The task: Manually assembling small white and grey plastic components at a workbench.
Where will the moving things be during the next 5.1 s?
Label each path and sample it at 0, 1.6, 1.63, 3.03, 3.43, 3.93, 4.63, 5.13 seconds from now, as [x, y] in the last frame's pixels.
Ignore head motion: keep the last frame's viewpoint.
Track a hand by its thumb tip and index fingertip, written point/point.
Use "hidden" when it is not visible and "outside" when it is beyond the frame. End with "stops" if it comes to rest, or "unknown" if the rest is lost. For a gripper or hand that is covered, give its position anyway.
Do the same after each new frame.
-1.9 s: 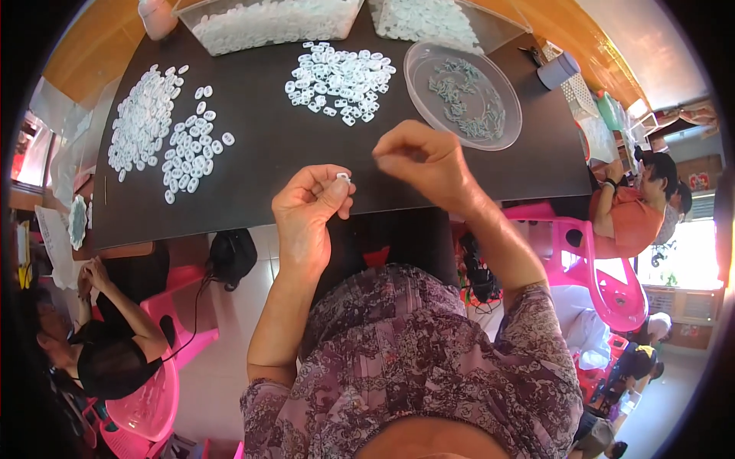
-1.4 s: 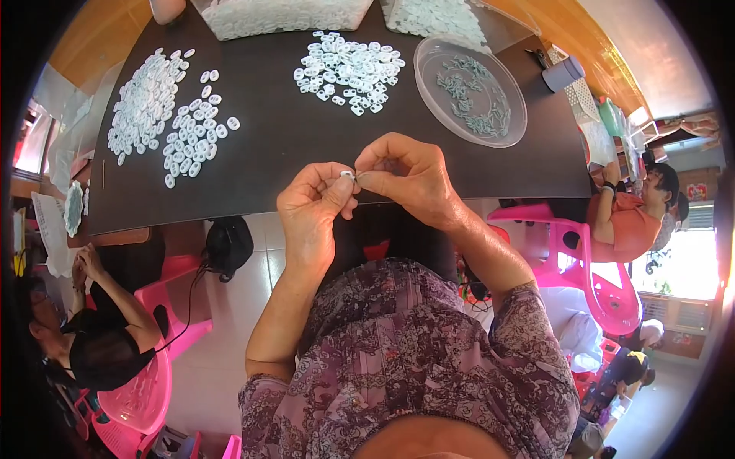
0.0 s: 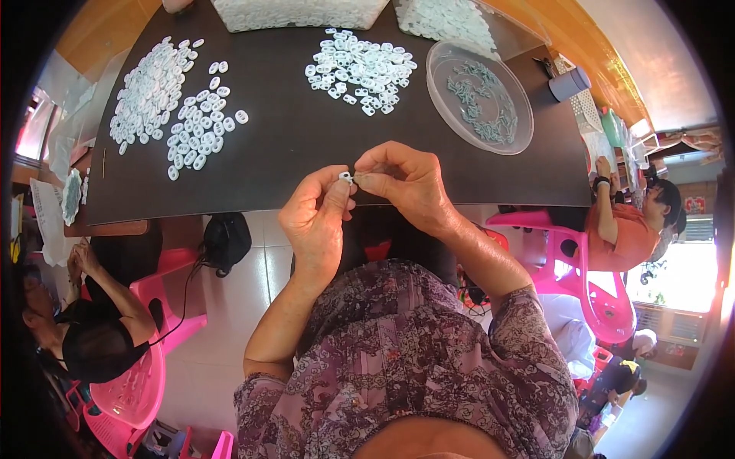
white plastic cord-lock piece: [346, 177] [331, 153] [331, 152] [332, 167] [331, 170] [333, 171] [340, 170] [344, 167]
small grey spring: [354, 178] [341, 153] [341, 153] [340, 164] [338, 166] [340, 167] hidden hidden
left hand: [344, 183]/[346, 170] [329, 157]/[330, 148] [329, 156]/[330, 147] [336, 169]/[336, 159] [336, 172]/[338, 163] [341, 175]/[334, 155] [347, 172]/[341, 152] [342, 165]/[341, 147]
right hand: [362, 179]/[359, 170] [341, 82]/[349, 82] [341, 83]/[349, 82] [356, 152]/[349, 150] [350, 157]/[344, 152] [354, 160]/[347, 151] [357, 165]/[348, 157] [355, 179]/[350, 159]

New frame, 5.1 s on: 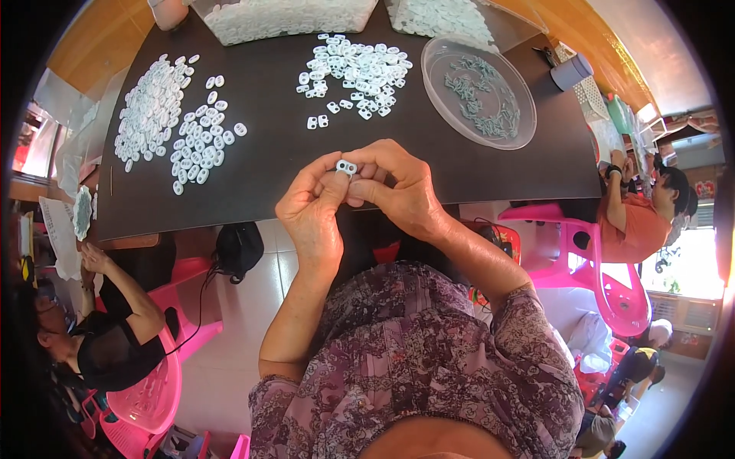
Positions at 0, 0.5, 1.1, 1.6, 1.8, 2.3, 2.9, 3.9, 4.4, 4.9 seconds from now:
white plastic cord-lock piece: [343, 173] [352, 177] [351, 180] [349, 188] [351, 187] [352, 193] [347, 192] hidden hidden hidden
white plastic cord-lock piece: [346, 168] [354, 171] [353, 174] [350, 181] [352, 181] [352, 188] [348, 190] hidden hidden hidden
left hand: [341, 171]/[339, 154] [343, 174]/[345, 162] [345, 182]/[344, 161] [336, 189]/[338, 174] [337, 191]/[340, 175] [340, 196]/[344, 181] [336, 191]/[341, 185] [295, 105]/[311, 78] [304, 106]/[305, 96] [325, 125]/[322, 123]
right hand: [356, 185]/[349, 165] [363, 181]/[358, 159] [360, 185]/[360, 162] [356, 189]/[355, 168] [355, 189]/[357, 169] [356, 193]/[359, 179] [357, 188]/[355, 177] outside [402, 63]/[399, 57] [464, 90]/[461, 83]

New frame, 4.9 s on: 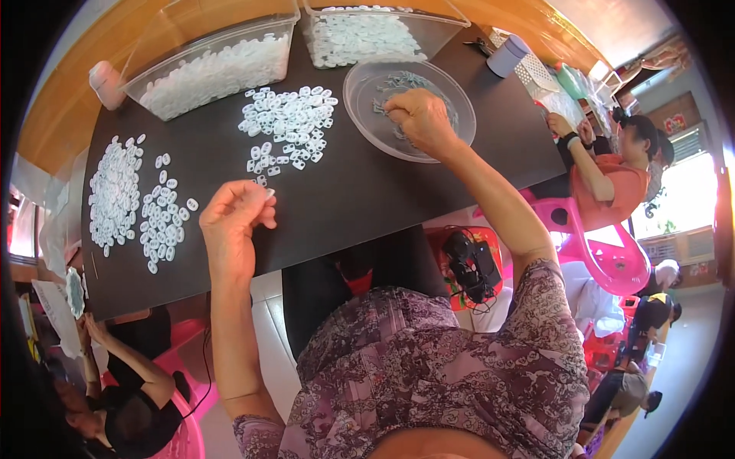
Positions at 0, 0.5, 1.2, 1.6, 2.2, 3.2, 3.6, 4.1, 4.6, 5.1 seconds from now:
white plastic cord-lock piece: [271, 193] [297, 214] [298, 215] [295, 216] [296, 218] [297, 224] [233, 208] [223, 205] stops
small grey spring: hidden hidden hidden hidden hidden [294, 179] [264, 261] [267, 255] [270, 248] [277, 237]
left hand: [260, 189]/[258, 186] [297, 212]/[298, 210] [296, 216]/[298, 215] [295, 217]/[297, 216] [294, 219]/[296, 217] [294, 224]/[295, 223] [234, 212]/[236, 208] [225, 206]/[225, 204] [216, 215]/[218, 210] [220, 214]/[222, 209]
right hand: [393, 111]/[389, 104] [390, 113]/[387, 111] [380, 119]/[381, 119] [386, 119]/[379, 114] [378, 128]/[382, 128] [310, 169]/[305, 163] [296, 195]/[293, 190] [291, 236]/[283, 228] [287, 243]/[277, 236] [281, 232]/[280, 232]

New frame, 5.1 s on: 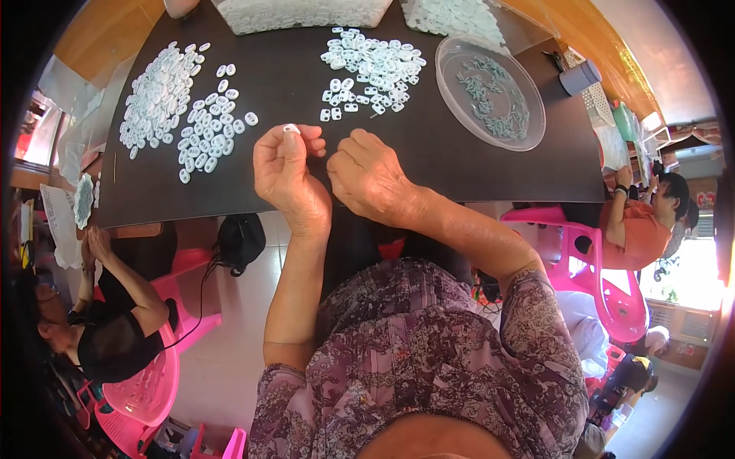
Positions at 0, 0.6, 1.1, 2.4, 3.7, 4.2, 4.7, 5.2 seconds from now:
white plastic cord-lock piece: [291, 129] [355, 170] [360, 175] [353, 176] [335, 153] [337, 152] [334, 153] [339, 160]
small grey spring: [346, 171] [367, 156] [365, 172] [362, 178] [344, 151] [346, 151] [343, 153] [351, 161]
left hand: [288, 131]/[290, 128] [352, 169]/[351, 164] [362, 180]/[359, 174] [354, 179]/[351, 164] [336, 153]/[335, 142] [337, 155]/[337, 143] [334, 154]/[334, 143] [339, 160]/[338, 147]
right hand: [341, 171]/[342, 170] [375, 163]/[370, 151] [373, 174]/[370, 164] [373, 181]/[371, 172] [365, 87]/[360, 77] [352, 82]/[353, 78] [366, 101]/[361, 96] [387, 155]/[377, 142]

